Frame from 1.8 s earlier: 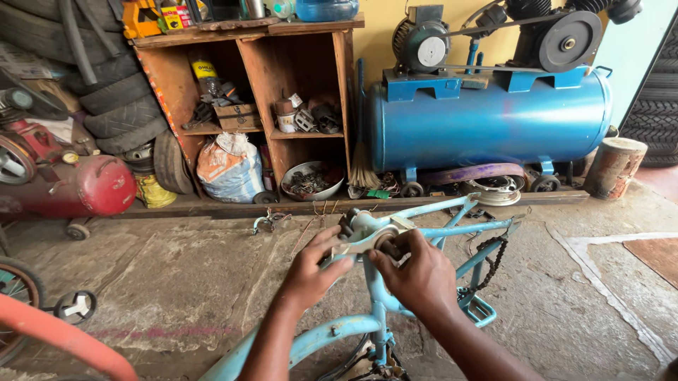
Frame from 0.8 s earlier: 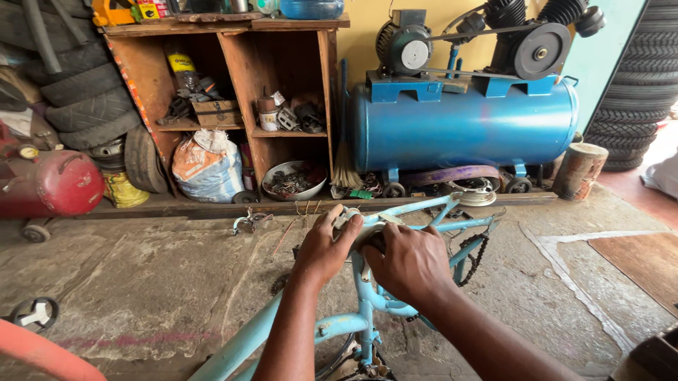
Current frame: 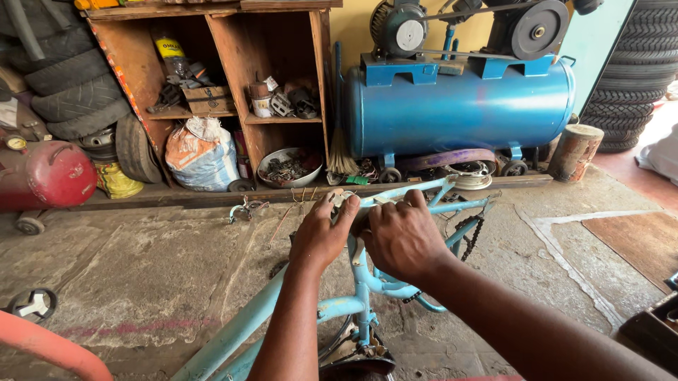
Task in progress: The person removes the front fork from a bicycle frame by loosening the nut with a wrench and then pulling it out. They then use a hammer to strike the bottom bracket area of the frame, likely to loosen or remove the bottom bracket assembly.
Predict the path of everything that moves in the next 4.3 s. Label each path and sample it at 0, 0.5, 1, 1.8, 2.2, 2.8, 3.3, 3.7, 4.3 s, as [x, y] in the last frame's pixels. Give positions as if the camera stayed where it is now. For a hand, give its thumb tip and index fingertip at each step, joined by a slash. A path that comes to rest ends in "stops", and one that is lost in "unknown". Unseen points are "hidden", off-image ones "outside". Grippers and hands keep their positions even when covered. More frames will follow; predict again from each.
three-armed metal plate: [358, 220] [371, 203] [371, 203] [366, 209] stops
slip-joint pliers: hidden hidden hidden hidden hidden outside outside [544, 337] [408, 221]
left hand: [356, 198]/[335, 192] [360, 203]/[338, 192] [359, 203]/[336, 190] [350, 202]/[331, 194] [404, 214]/[387, 180] outside [566, 310]/[553, 307] [499, 279]/[474, 268] [382, 228]/[378, 226]
right hand: [362, 234]/[378, 225] [362, 220]/[377, 239] [364, 220]/[381, 239] [404, 209]/[424, 237] [568, 278]/[569, 286] outside outside [522, 314]/[532, 304] [417, 243]/[412, 256]

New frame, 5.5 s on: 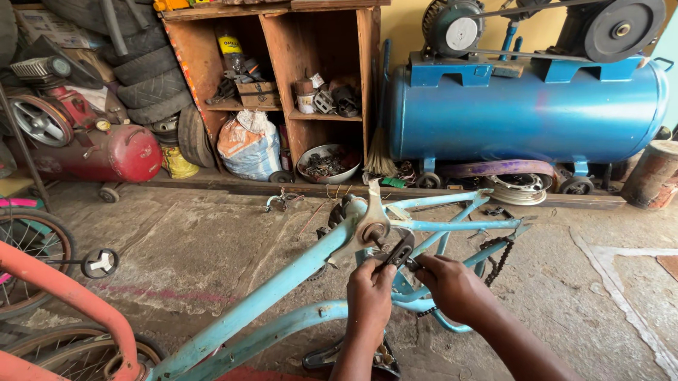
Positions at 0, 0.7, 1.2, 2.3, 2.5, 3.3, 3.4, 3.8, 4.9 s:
light blue bicycle frame: [355, 249] [355, 249] [355, 249] [367, 270] stops
slip-joint pliers: [411, 262] [400, 256] [400, 258] [397, 265] [381, 312] [443, 252] [450, 238] [442, 227] [418, 221]
left hand: [393, 266]/[396, 269] [387, 257]/[393, 256] [390, 257]/[395, 257] [366, 200]/[341, 184] [370, 210]/[345, 191] [359, 232]/[346, 197] [360, 231]/[346, 196] [361, 225]/[346, 196] [363, 215]/[343, 195]
right hand: [417, 273]/[418, 268] [412, 270]/[415, 271] [394, 302]/[421, 265] [400, 279]/[416, 277] [356, 314]/[365, 308] [479, 271]/[481, 266] [487, 255]/[487, 251] [481, 249]/[481, 245] [455, 223]/[474, 223]

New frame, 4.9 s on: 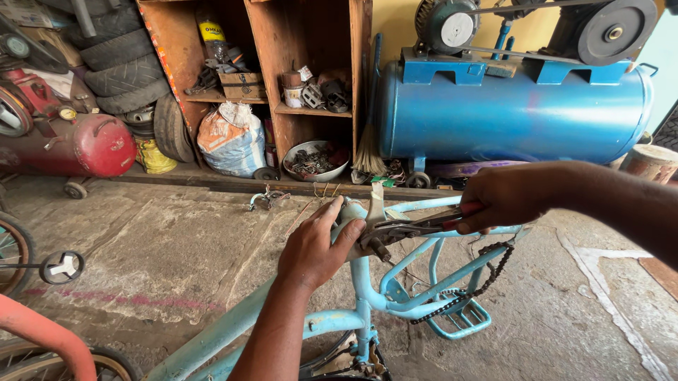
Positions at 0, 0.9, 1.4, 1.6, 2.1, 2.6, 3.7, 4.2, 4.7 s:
slip-joint pliers: [418, 228] [423, 270] [416, 274] [414, 274] [408, 273] [404, 273] [439, 278] [440, 213] [418, 221]
left hand: [361, 221]/[337, 197] [362, 220]/[338, 197] [363, 220]/[339, 197] [362, 219]/[339, 196] [363, 220]/[339, 198] [363, 221]/[339, 199] [373, 246]/[341, 201] [370, 242]/[348, 206] [358, 225]/[359, 220]
right hand: [460, 230]/[478, 229] [426, 293]/[440, 316] [416, 292]/[428, 318] [417, 290]/[428, 312] [409, 283]/[405, 302] [406, 282]/[399, 299] [479, 319]/[470, 309] [505, 226]/[510, 227] [465, 227]/[466, 218]

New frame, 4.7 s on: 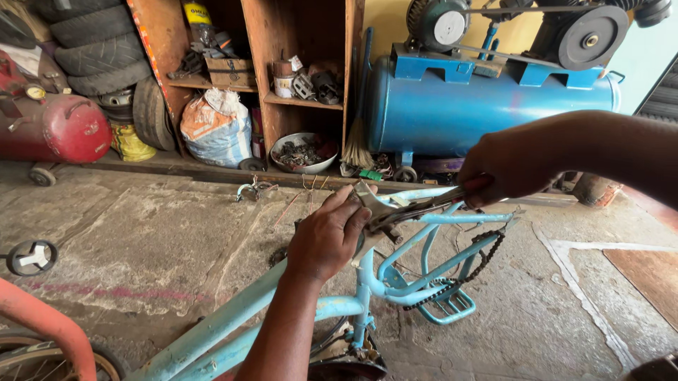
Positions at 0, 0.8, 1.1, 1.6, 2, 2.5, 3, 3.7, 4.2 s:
slip-joint pliers: [424, 207] [379, 273] [387, 298] [442, 203] [425, 207] [424, 202] [364, 279] [461, 210] [430, 196]
left hand: [367, 210]/[364, 207] [367, 209]/[356, 192] [363, 207]/[352, 186] [372, 203]/[338, 187] stops
right hand: [471, 212]/[469, 205] [366, 295]/[353, 305] [385, 319]/[375, 329] [483, 218]/[498, 220] [466, 212]/[481, 205] [456, 196]/[482, 190] [348, 293]/[332, 301] [502, 222]/[506, 222] [447, 199]/[469, 184]

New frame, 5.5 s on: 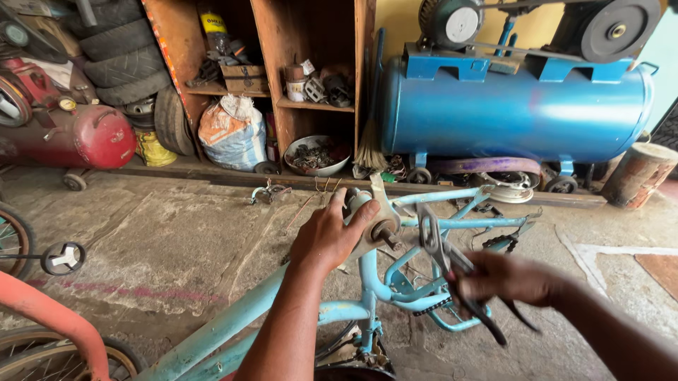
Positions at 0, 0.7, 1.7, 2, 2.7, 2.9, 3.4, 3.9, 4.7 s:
slip-joint pliers: [450, 265] hidden outside outside outside outside outside outside hidden
large open-ended wrench: hidden hidden [634, 284] [479, 234] [477, 228] [466, 253] [485, 204] [474, 180] [467, 178]
right hand: [465, 289]/[453, 283] [529, 299]/[544, 290] [619, 276]/[617, 269] [475, 280]/[467, 272] [506, 206]/[487, 203] [459, 248]/[466, 222] [472, 214]/[456, 207] [458, 192]/[437, 190] [453, 194]/[440, 186]

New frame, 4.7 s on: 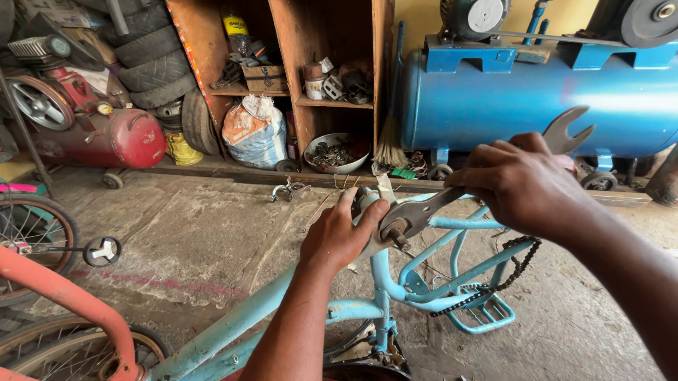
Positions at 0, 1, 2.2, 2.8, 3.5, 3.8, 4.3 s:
three-armed metal plate: [386, 212] [386, 220] [390, 219] [379, 225] stops
large open-ended wrench: [482, 177] [397, 292] [448, 289] [507, 163] [466, 255] [371, 303] [501, 170]
left hand: [385, 205]/[350, 190] [353, 192]/[349, 168] [379, 194]/[378, 184] [362, 216]/[366, 211] [361, 214]/[363, 208] [359, 214]/[360, 203] [363, 213]/[363, 193]
right hand: [467, 193]/[454, 185] [396, 291]/[390, 304] [433, 295]/[437, 272] [444, 201]/[442, 194] [443, 253]/[440, 252] [386, 296]/[370, 301] [461, 197]/[461, 191]

